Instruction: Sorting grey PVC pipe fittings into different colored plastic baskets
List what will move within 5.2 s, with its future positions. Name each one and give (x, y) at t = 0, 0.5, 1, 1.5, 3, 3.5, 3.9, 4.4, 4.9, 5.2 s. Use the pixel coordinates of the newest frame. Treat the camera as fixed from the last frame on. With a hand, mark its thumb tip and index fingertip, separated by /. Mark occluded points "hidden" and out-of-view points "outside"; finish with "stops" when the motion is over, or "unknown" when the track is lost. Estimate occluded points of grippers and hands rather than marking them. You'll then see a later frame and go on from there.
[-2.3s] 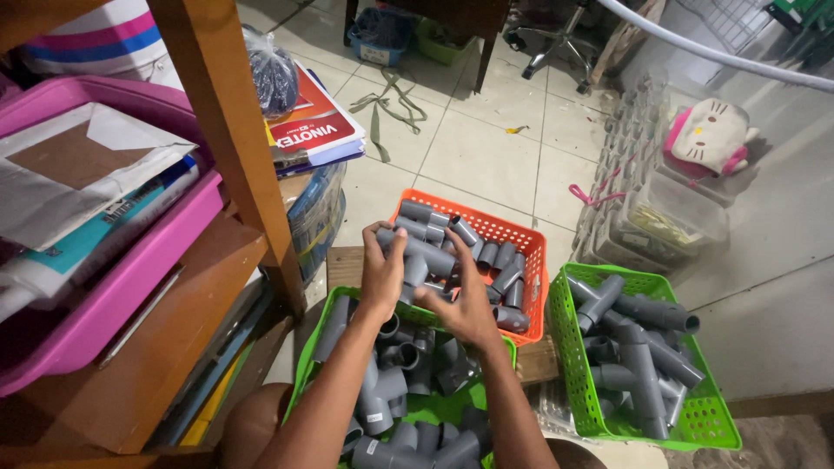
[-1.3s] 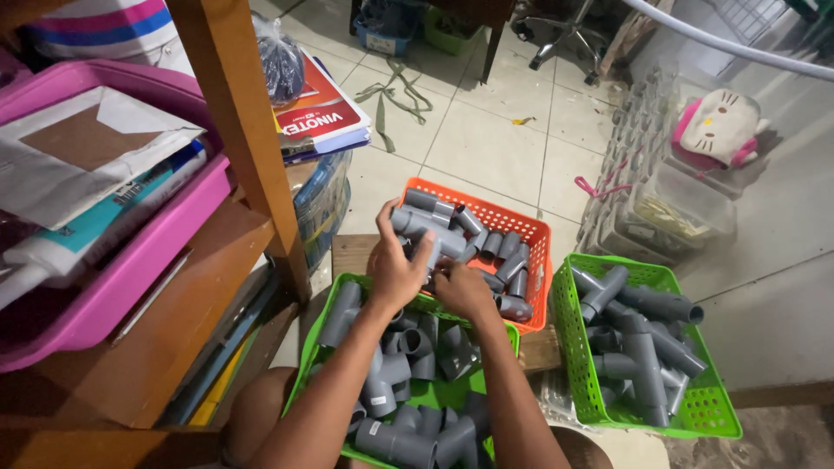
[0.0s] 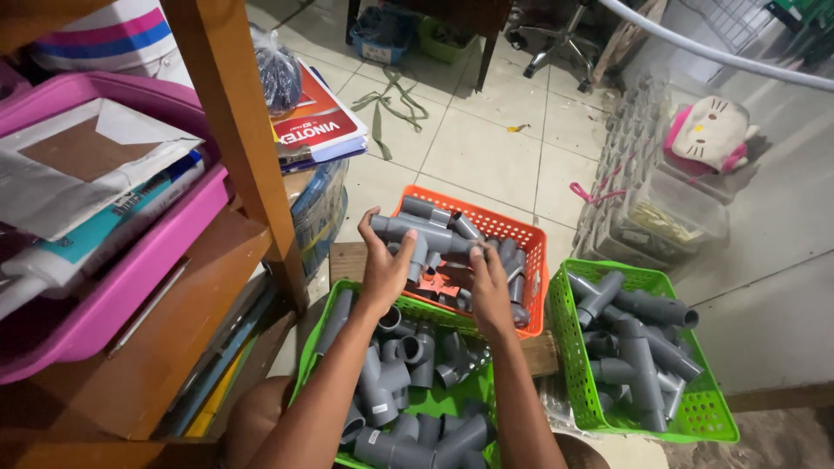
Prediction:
grey PVC tee fitting: (424, 240) (427, 243) (427, 246) (435, 237) (660, 283) (631, 279) (621, 292) (621, 284) stops
left hand: (411, 237)/(379, 214) (421, 241)/(391, 213) (434, 245)/(405, 211) (440, 251)/(399, 204) (436, 250)/(443, 240) (438, 250)/(445, 240) (437, 250)/(445, 240) (438, 249)/(444, 238) (445, 253)/(446, 243) (465, 267)/(468, 257)
right hand: (485, 250)/(479, 241) (465, 253)/(458, 236) (414, 301)/(435, 232) (424, 286)/(455, 226) (642, 296)/(671, 280) (630, 303)/(633, 256) (636, 300)/(610, 273) (476, 362)/(468, 330) (507, 424)/(512, 403) (506, 399)/(500, 390)

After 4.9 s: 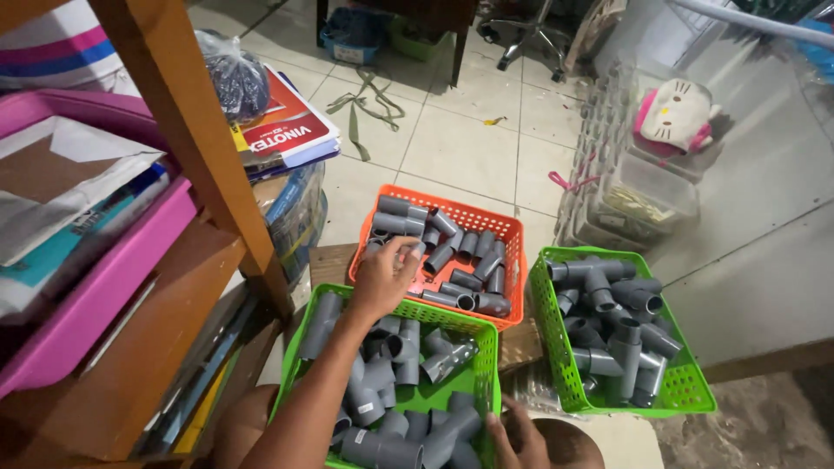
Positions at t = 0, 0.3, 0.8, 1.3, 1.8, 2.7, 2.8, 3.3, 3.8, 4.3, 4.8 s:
grey PVC tee fitting with white label: (380, 449) (380, 449) (380, 449) (380, 449) (410, 408) (416, 244) (418, 244) stops
left hand: (416, 253)/(418, 243) (437, 267)/(440, 256) (438, 271)/(438, 267) (436, 264)/(435, 268) (434, 255)/(430, 262) (427, 241)/(401, 221) (422, 244)/(396, 221) (424, 250)/(401, 225) stops
right hand: (492, 418)/(496, 397) (488, 393)/(483, 384) (436, 386)/(432, 351) (412, 434)/(386, 405) (424, 413)/(422, 382) (449, 247)/(458, 226) (438, 276)/(448, 252) (431, 283)/(447, 256) (440, 282)/(447, 258) (444, 272)/(443, 249) (472, 239)/(487, 230)

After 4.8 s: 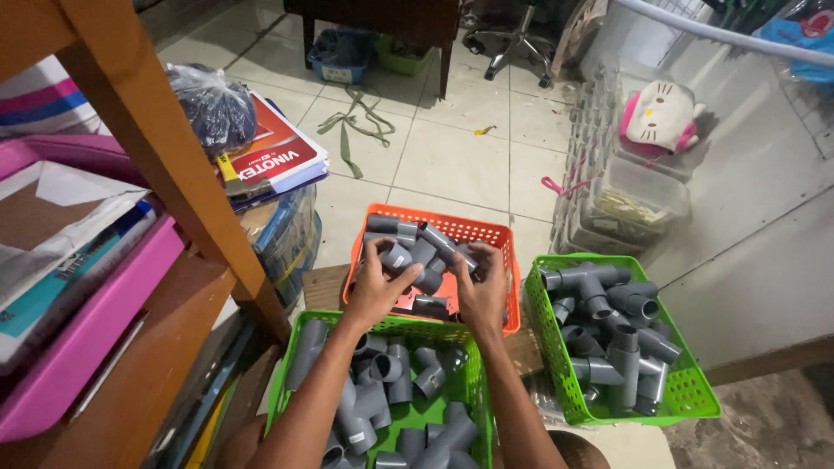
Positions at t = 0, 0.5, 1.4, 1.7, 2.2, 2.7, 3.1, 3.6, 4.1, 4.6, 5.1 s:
grey PVC tee fitting with white label: (413, 266) (418, 271) (419, 276) (420, 280) (424, 284) (421, 287) (422, 283) (409, 265) (407, 259) (410, 266) (414, 274)
short grey PVC pipe piece: (465, 258) (460, 255) (459, 257) (459, 256) (460, 261) (441, 269) (412, 258) (374, 244) (370, 241) (379, 241) (384, 246)
short grey PVC pipe piece: hidden hidden hidden hidden hidden hidden hidden hidden hidden (440, 271) (452, 253)
left hand: (418, 268)/(393, 244) (421, 268)/(398, 244) (431, 289)/(423, 254) (434, 292)/(431, 256) (436, 300)/(434, 261) (435, 301)/(433, 259) (430, 304)/(432, 243) (392, 258)/(368, 231) (385, 250)/(362, 230) (386, 256)/(365, 230) (396, 260)/(373, 232)
right hand: (463, 254)/(477, 244) (479, 253)/(479, 242) (485, 255)/(481, 237) (489, 256)/(484, 238) (484, 256)/(479, 239) (463, 257)/(451, 239) (439, 274)/(431, 250) (452, 267)/(445, 257) (412, 299)/(420, 295) (425, 272)/(430, 269) (473, 258)/(468, 238)

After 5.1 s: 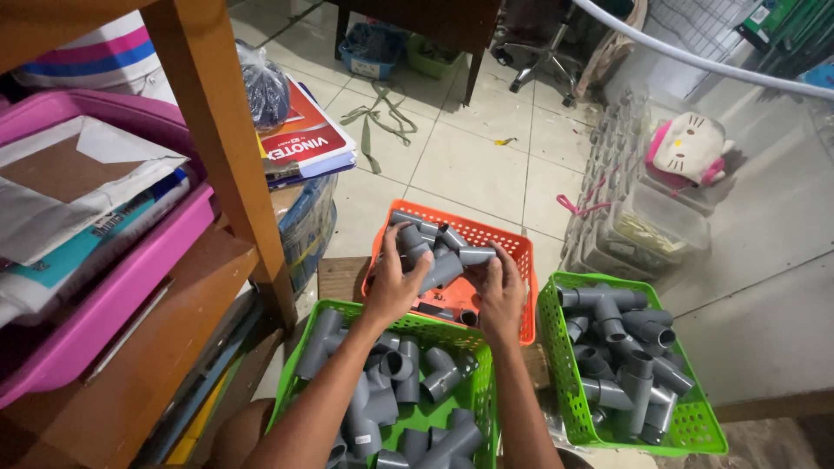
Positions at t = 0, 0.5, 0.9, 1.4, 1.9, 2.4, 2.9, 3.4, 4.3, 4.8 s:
grey PVC tee fitting with white label: (439, 271) (438, 275) (440, 256) (445, 258) (438, 247) (426, 239) (430, 247) (424, 244) (427, 245) (435, 255)
short grey PVC pipe piece: (477, 255) (471, 260) (459, 242) (458, 233) (422, 225) (393, 218) (403, 226) (392, 225) (393, 223) hidden
short grey PVC pipe piece: hidden hidden hidden hidden hidden hidden hidden (485, 267) (461, 263) hidden
left hand: (422, 255)/(401, 225) (430, 259)/(412, 226) (422, 252)/(397, 223) (424, 250)/(405, 241) (434, 262)/(408, 217) (412, 243)/(378, 220) (424, 258)/(392, 222) (413, 250)/(380, 226) (414, 249)/(385, 224) (431, 240)/(416, 219)
right hand: (498, 263)/(495, 242) (491, 261)/(482, 238) (439, 279)/(489, 235) (423, 295)/(477, 233) (474, 272)/(457, 247) (431, 292)/(437, 267) (442, 286)/(453, 270) (463, 251)/(468, 249) (459, 263)/(459, 250) (429, 288)/(445, 233)

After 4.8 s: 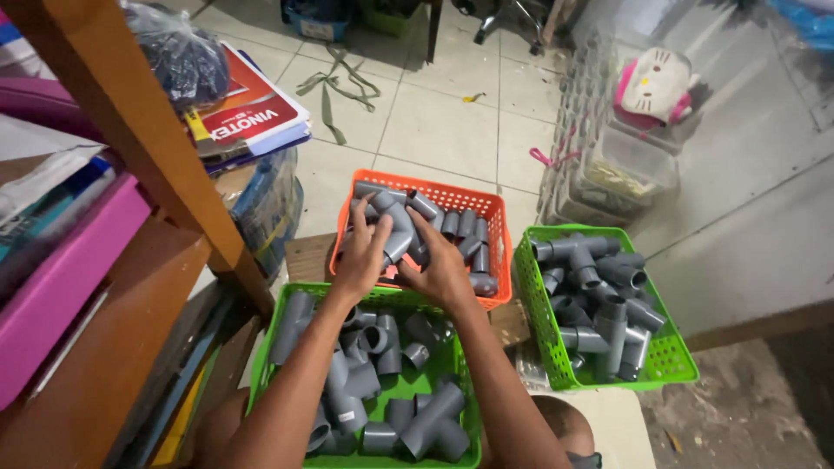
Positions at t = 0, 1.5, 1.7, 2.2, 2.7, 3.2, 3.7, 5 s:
grey PVC tee fitting with white label: (397, 229) (603, 340) (608, 348) stops
glossy grey PVC tee fitting: (425, 341) (425, 341) (425, 341) (425, 341) (425, 341) (420, 338) (431, 261) (408, 224)
grey PVC tee fitting: (433, 421) (433, 421) (433, 421) (426, 431) (422, 438) stops
left hand: (390, 215)/(375, 194) (404, 232)/(408, 225) (402, 232)/(405, 225) (377, 226)/(388, 219) (407, 250)/(412, 243) (394, 246)/(395, 240) (390, 239)/(404, 257) (394, 220)/(381, 220)
right hand: (397, 264)/(407, 206) (618, 381)/(625, 325) (616, 380)/(632, 328) (427, 442)/(420, 433) (432, 380)/(404, 356) (421, 361)/(403, 347) (456, 279)/(460, 248) (469, 226)/(472, 214)

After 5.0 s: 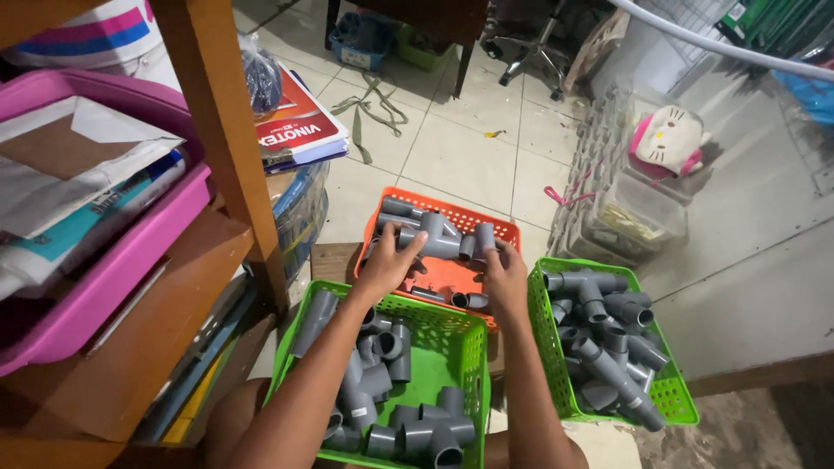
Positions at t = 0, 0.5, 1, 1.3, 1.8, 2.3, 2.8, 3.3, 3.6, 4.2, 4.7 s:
glossy grey PVC tee fitting: (434, 241) (439, 247) (441, 244) (435, 246) (404, 226) (397, 223) (403, 228) (416, 238) stops
short grey PVC pipe piece: (486, 238) (468, 265) (467, 264) (452, 270) (386, 228) (370, 221) (375, 223) (401, 229) (404, 231) (405, 233) (412, 221)
short grey PVC pipe piece: hidden hidden hidden hidden hidden hidden hidden (462, 239) (456, 241) (441, 240) (444, 239)
left hand: (423, 235)/(410, 235) (422, 232)/(412, 232) (430, 242)/(411, 212) (455, 281)/(428, 224) (383, 219)/(393, 222) (349, 214)/(390, 213) (352, 212)/(393, 212) (386, 209)/(410, 228) (390, 217)/(409, 233) (389, 214)/(420, 223) (430, 242)/(411, 223)
right hand: (490, 249)/(492, 239) (482, 257)/(466, 261) (441, 262)/(463, 244) (440, 276)/(448, 247) (427, 275)/(424, 250) (413, 256)/(434, 262) (414, 263)/(428, 274) (480, 241)/(474, 232) (473, 242)/(464, 226) (453, 238)/(448, 216) (456, 234)/(453, 226)

